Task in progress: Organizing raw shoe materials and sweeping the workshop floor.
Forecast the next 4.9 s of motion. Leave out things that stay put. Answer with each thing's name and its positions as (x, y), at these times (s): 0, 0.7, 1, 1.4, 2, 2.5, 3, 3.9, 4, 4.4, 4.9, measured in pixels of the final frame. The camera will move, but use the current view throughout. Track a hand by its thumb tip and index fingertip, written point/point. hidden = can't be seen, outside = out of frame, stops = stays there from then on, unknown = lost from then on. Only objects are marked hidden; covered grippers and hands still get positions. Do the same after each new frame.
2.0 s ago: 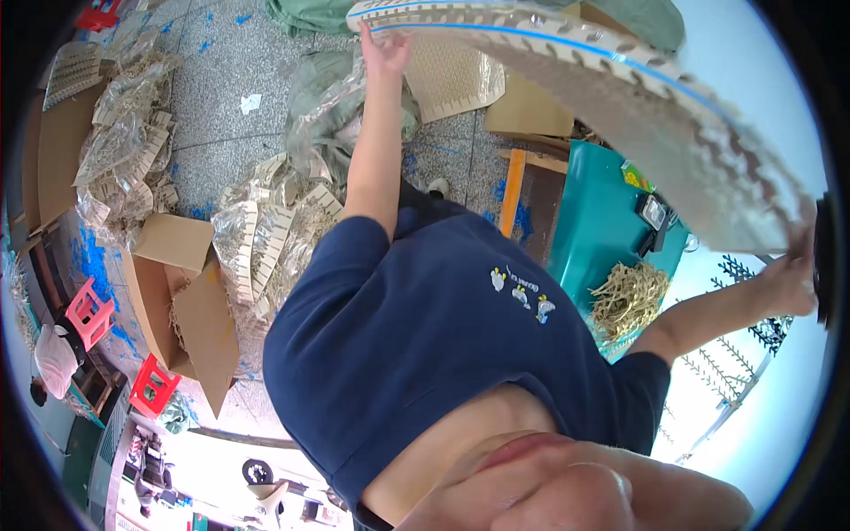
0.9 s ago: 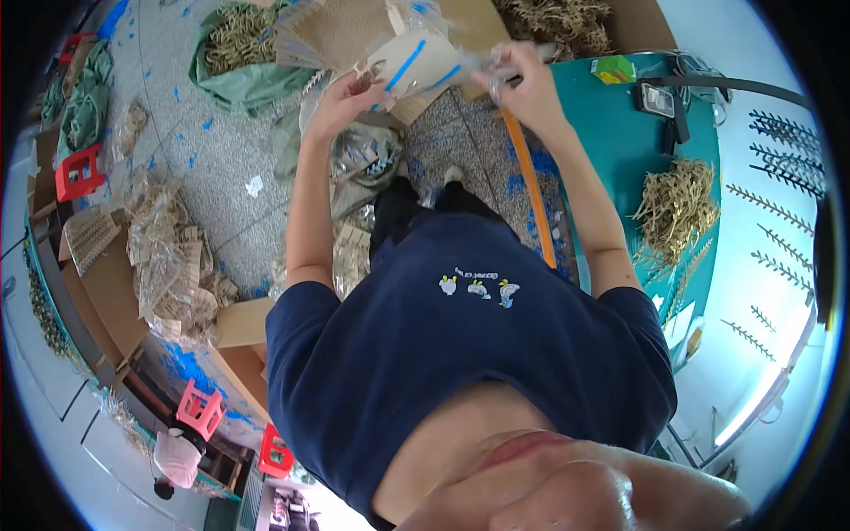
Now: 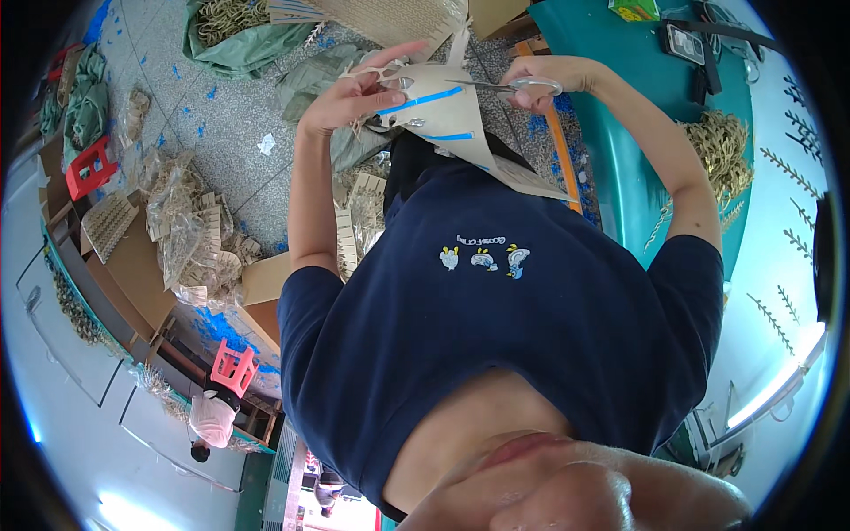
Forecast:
beige leaf-cutout sheet with blue stripes: (445, 119) (439, 120) (438, 125) (443, 131) (406, 54) (443, 36) (447, 51) (460, 70) (460, 71) (454, 78) (448, 90)
scissors: (511, 88) (510, 99) (510, 101) (509, 119) (486, 97) (527, 72) (528, 89) (513, 116) (510, 118) (508, 123) (505, 124)
left hand: (406, 97)/(421, 49) (398, 96)/(414, 43) (403, 99)/(418, 41) (406, 104)/(429, 60) (422, 91)/(464, 113) (480, 63)/(537, 76) (460, 64)/(476, 66) (469, 80)/(460, 68) (467, 84)/(458, 72) (461, 93)/(452, 81) (454, 105)/(447, 93)
right hand: (514, 108)/(532, 101) (505, 115)/(532, 117) (516, 104)/(533, 126) (500, 119)/(534, 136) (450, 77)/(478, 101) (511, 54)/(523, 85) (511, 70)/(520, 97) (509, 91)/(504, 120) (505, 94)/(500, 123) (501, 94)/(498, 125) (493, 101)/(496, 130)

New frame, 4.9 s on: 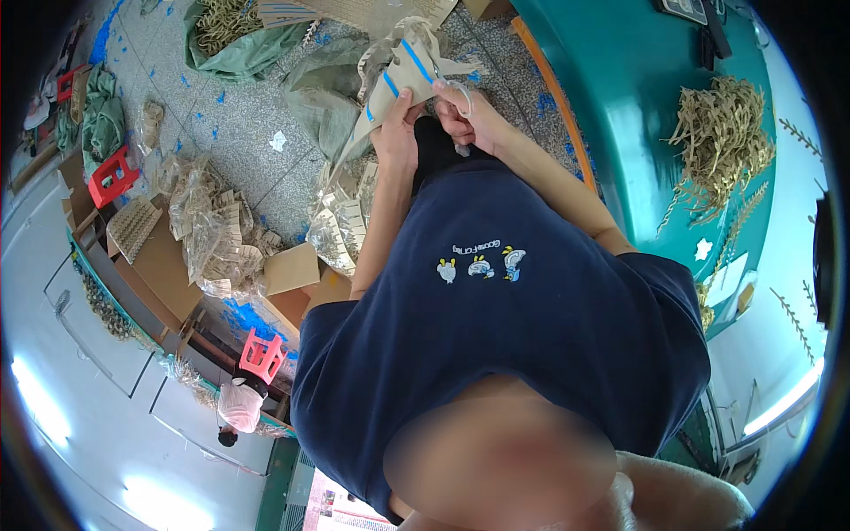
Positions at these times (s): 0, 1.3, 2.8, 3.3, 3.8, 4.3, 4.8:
beige leaf-cutout sheet with blue stripes: (396, 80) (390, 125) (299, 207) (322, 261) (317, 291) (219, 324) (180, 189)
scissors: (460, 106) (449, 104) hidden hidden hidden (242, 138) (623, 100)
left hand: (405, 94)/(400, 82) (390, 137)/(387, 124) (256, 280)/(259, 282) (315, 319)/(315, 315) (309, 334)/(309, 331) (212, 363)/(207, 361) (194, 213)/(188, 207)
right hand: (441, 83)/(452, 113) (434, 116)/(444, 103) unknown

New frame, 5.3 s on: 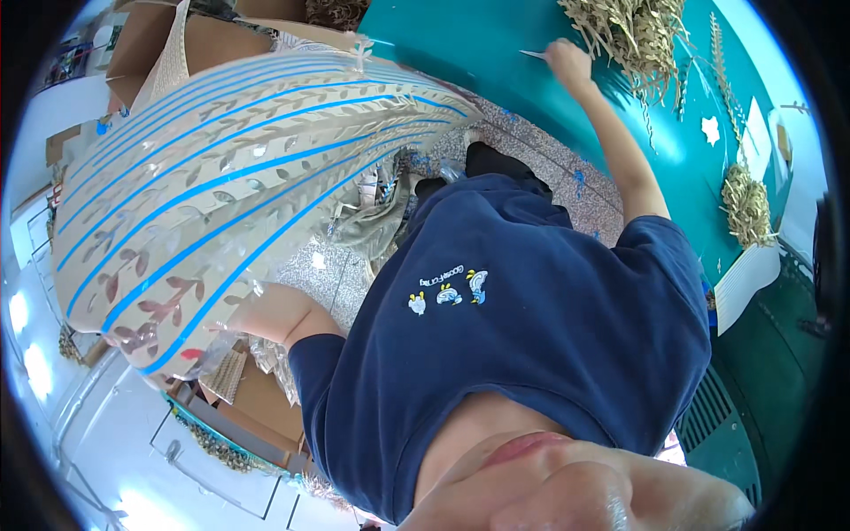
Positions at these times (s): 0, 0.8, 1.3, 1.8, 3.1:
beige leaf-cutout sheet with blue stripes: (226, 186) (219, 249) (212, 178) (171, 239) (362, 16)
scissors: (542, 56) (559, 62) stops
left hand: (238, 310)/(231, 308) (173, 252)/(167, 250) (156, 210)/(151, 207) (134, 288)/(130, 286) (268, 216)/(239, 217)
right hand: (543, 56)/(546, 52) (553, 219)/(557, 220) (526, 282)/(531, 280) (466, 157)/(468, 166) (221, 193)/(216, 181)

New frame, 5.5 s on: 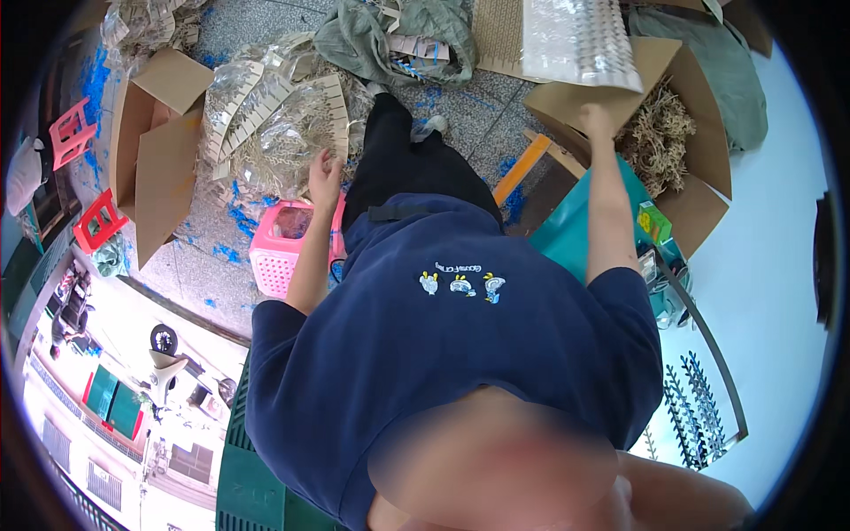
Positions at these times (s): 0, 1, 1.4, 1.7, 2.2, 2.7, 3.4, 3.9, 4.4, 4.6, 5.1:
clear plastic film with beige edge scrap: (379, 16) (379, 16) (390, 13) (371, 27) (241, 137) (260, 85) hidden hidden hidden hidden hidden
gray-green woven sack: (398, 40) (398, 40) (398, 40) (393, 38) (385, 42) (381, 45) (426, 26) (437, 2) (346, 68) stops
cardboard box full of gold leaf strips: (644, 139) (611, 103) stops
left hand: (339, 160)/(327, 151) (347, 90)/(339, 84) (387, 10)/outside (349, 26)/(351, 21) (219, 190)/(216, 194) (290, 120)/(278, 107) (262, 207)/(257, 195) (336, 199)/(324, 187) (417, 206)/(412, 207) (435, 193)/(436, 193) (407, 167)/(409, 165)
right hand: (585, 111)/(585, 104) (421, 120)/(431, 105) (425, 92)/(436, 78) (425, 50)/(423, 39) (337, 93)/(338, 85) (401, 64)/(398, 53) (608, 26)/(609, 26) outside outside outside (255, 4)/(255, 2)

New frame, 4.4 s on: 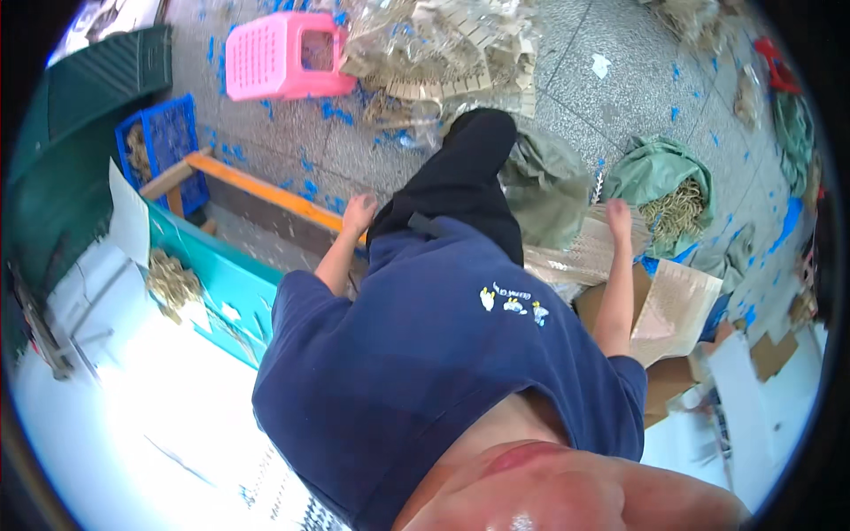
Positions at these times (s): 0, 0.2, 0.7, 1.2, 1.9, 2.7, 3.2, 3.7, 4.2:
left hand: (376, 206)/(372, 197) (392, 218)/(389, 215) (410, 185)/(411, 183) (400, 150)/(400, 151) (369, 27)/(370, 33) outside outside outside unknown
right hand: (610, 203)/(611, 200) (624, 149)/(624, 144) (615, 92)/(616, 86) (560, 14)/(561, 10) (589, 67)/(588, 74) outside outside unknown

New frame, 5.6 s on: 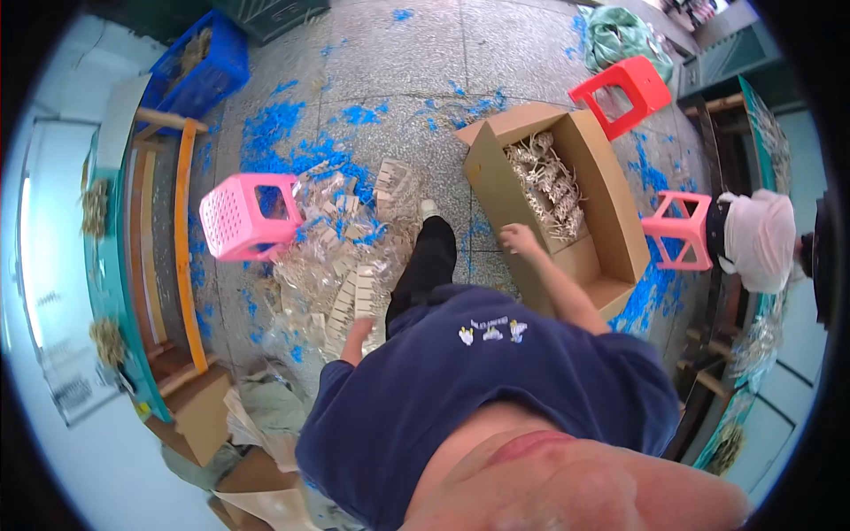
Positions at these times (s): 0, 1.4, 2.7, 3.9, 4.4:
small coil of gold leaf trim: hidden hidden (309, 86) (223, 70) (148, 158)
left hand: (374, 320)/(373, 321) (347, 97)/(343, 97) (320, 77)/(316, 86) (199, 65)/(206, 61) (128, 142)/(131, 141)
right hand: (505, 238)/(504, 233) outside (335, 1)/(323, 3) (204, 62)/(210, 65) (157, 112)/(162, 114)

